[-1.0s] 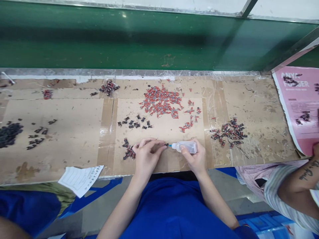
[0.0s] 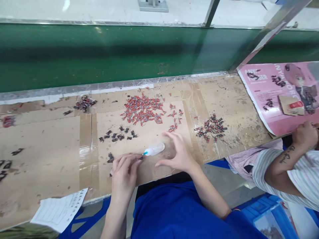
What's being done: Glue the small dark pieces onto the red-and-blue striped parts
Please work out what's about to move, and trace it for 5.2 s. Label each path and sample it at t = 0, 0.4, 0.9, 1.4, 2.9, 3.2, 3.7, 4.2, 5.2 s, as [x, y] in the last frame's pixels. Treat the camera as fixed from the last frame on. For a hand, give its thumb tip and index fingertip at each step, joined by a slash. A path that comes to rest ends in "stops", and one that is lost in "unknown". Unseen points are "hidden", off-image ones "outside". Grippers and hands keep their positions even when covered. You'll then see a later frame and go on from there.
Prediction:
clear glue bottle with blue tip: [155, 149] [155, 149] [155, 149] [155, 149] [155, 149] [151, 144] [177, 144] [182, 142] [175, 147]
small dark piece: [141, 158] [143, 156] [151, 153] [151, 156] [116, 158] hidden hidden hidden hidden
red-and-blue striped part: hidden [179, 122] [161, 144] [154, 155] [118, 159] hidden hidden hidden hidden
small dark piece: hidden hidden hidden hidden hidden hidden [129, 139] [156, 153] [157, 152]
left hand: [139, 158]/[142, 158] [141, 157]/[142, 155] [148, 155]/[152, 153] [149, 157]/[152, 154] [116, 162]/[117, 158] [113, 147]/[113, 145] [123, 144]/[131, 141] [154, 154]/[157, 151] [154, 153]/[155, 151]
right hand: [156, 157]/[162, 133] [178, 122]/[177, 123] [162, 144]/[160, 145] [154, 155]/[150, 156] [147, 153]/[149, 138] [151, 150]/[153, 141] [179, 135]/[175, 137] [181, 139]/[182, 144] [171, 145]/[173, 148]

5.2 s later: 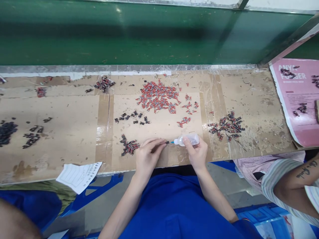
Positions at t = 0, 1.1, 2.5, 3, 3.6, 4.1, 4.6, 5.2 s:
clear glue bottle with blue tip: [187, 140] [172, 134] [170, 134] [170, 134] [170, 134] [170, 132] [187, 134] [186, 139]
small dark piece: [167, 142] [159, 144] [175, 151] [174, 151] [166, 157] hidden hidden hidden
red-and-blue striped part: hidden hidden [177, 150] [176, 151] [168, 156] hidden hidden hidden
small dark piece: hidden hidden hidden hidden hidden hidden [142, 127] [165, 140]
left hand: [165, 143]/[165, 141] [155, 144]/[159, 143] [173, 153]/[177, 150] [173, 153]/[175, 150] [165, 157]/[166, 155] [130, 126]/[134, 125] [139, 128]/[142, 128] [164, 142]/[165, 136]
right hand: [183, 138]/[184, 141] [164, 137]/[173, 132] [178, 151]/[175, 150] [176, 153]/[174, 150] [167, 161]/[168, 156] [166, 136]/[169, 128] [184, 135]/[184, 130] [182, 137]/[184, 139]

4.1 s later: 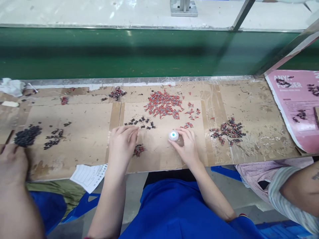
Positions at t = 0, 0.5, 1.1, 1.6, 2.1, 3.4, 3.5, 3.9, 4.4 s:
clear glue bottle with blue tip: [174, 136] [190, 138] [189, 142] [187, 142] [188, 142] [173, 137] stops
small dark piece: hidden [148, 132] [169, 144] [169, 143] [170, 144] [161, 149] [164, 150] [170, 151] [173, 151]
red-and-blue striped part: hidden hidden hidden hidden hidden [192, 126] [191, 126] [193, 132] [175, 150]
left hand: [138, 130]/[141, 129] [146, 132]/[149, 132] [168, 146]/[169, 141] [168, 145]/[169, 142] [168, 145]/[170, 143] [160, 149]/[162, 149] [162, 151]/[164, 149] [167, 152]/[168, 148] [170, 154]/[172, 151]
right hand: [170, 140]/[173, 133] [187, 138]/[187, 135] [185, 140]/[187, 143] [184, 141]/[185, 144] [185, 141]/[185, 143] [193, 130]/[195, 124] [193, 126]/[194, 125] [194, 133]/[190, 132] [176, 151]/[172, 150]

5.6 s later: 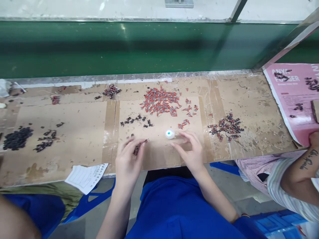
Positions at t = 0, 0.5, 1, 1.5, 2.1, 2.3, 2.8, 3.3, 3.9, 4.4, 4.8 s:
clear glue bottle with blue tip: [170, 134] [177, 133] [192, 136] [186, 138] [187, 138] [186, 138] [188, 137] [165, 138] stops
small dark piece: [146, 126] [146, 126] [168, 140] [168, 140] [169, 140] [169, 140] [166, 142] [155, 142] [165, 148] [168, 150] [171, 150]
red-and-blue striped part: hidden hidden hidden hidden hidden hidden hidden hidden [182, 136] [170, 149] [172, 148]
left hand: [145, 146]/[147, 143] [143, 126]/[147, 126] [166, 141]/[169, 141] [166, 142]/[167, 141] [165, 142]/[167, 141] [166, 142]/[168, 141] [162, 141]/[165, 143] [153, 145]/[152, 144] [163, 151]/[163, 149] [167, 153]/[169, 151] [170, 152]/[171, 150]
right hand: [170, 144]/[176, 134] [172, 140]/[175, 130] [188, 134]/[189, 136] [182, 137]/[184, 139] [183, 137]/[184, 139] [182, 137]/[183, 139] [181, 140]/[187, 135] [180, 130]/[183, 119] [183, 135]/[181, 131] [171, 150]/[167, 149] [173, 150]/[170, 148]

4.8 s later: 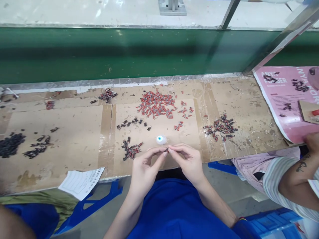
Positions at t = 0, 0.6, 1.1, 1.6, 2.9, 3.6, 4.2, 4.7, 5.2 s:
clear glue bottle with blue tip: [161, 139] [161, 139] [168, 137] [187, 134] [182, 138] [185, 138] [168, 138] stops
small dark piece: [167, 151] [153, 152] hidden hidden hidden hidden hidden hidden hidden
red-and-blue striped part: [168, 149] [155, 151] hidden hidden hidden hidden hidden hidden hidden
small dark piece: [149, 128] [149, 128] [155, 133] [161, 138] [165, 140] [165, 140] [151, 141] [155, 145] [168, 148]
red-and-blue striped part: hidden hidden hidden hidden hidden hidden hidden [191, 118] [171, 145]
left hand: [167, 153]/[167, 150] [152, 154]/[151, 153] [144, 129]/[155, 128] [157, 137]/[161, 139] [162, 141]/[165, 140] [162, 140]/[165, 139] [148, 141]/[151, 142] [153, 146]/[154, 146] [166, 151]/[169, 149]
right hand: [169, 151]/[166, 149] [163, 154]/[165, 144] [161, 144]/[163, 134] [185, 134]/[186, 134] [179, 137]/[181, 139] [183, 136]/[184, 138] [169, 140]/[175, 123] [190, 116]/[189, 120] [172, 144]/[171, 145]

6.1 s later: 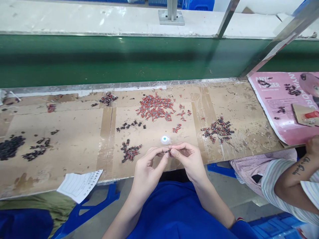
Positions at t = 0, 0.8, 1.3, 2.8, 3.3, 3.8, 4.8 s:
clear glue bottle with blue tip: [165, 140] [166, 140] [183, 137] [178, 140] [178, 133] [161, 135] [162, 135]
small dark piece: [145, 126] [145, 126] [153, 134] [161, 142] [159, 142] [148, 145] [162, 147]
left hand: [168, 154]/[170, 151] [137, 137]/[139, 135] [150, 135]/[154, 136] [158, 143]/[160, 138] [155, 142]/[160, 140] [144, 145]/[149, 145] [159, 148]/[162, 146]
right hand: [169, 151]/[171, 150] [163, 143]/[165, 136] [180, 138]/[181, 134] [175, 138]/[175, 142] [173, 136]/[177, 131] [155, 141]/[158, 128] [173, 150]/[163, 149]

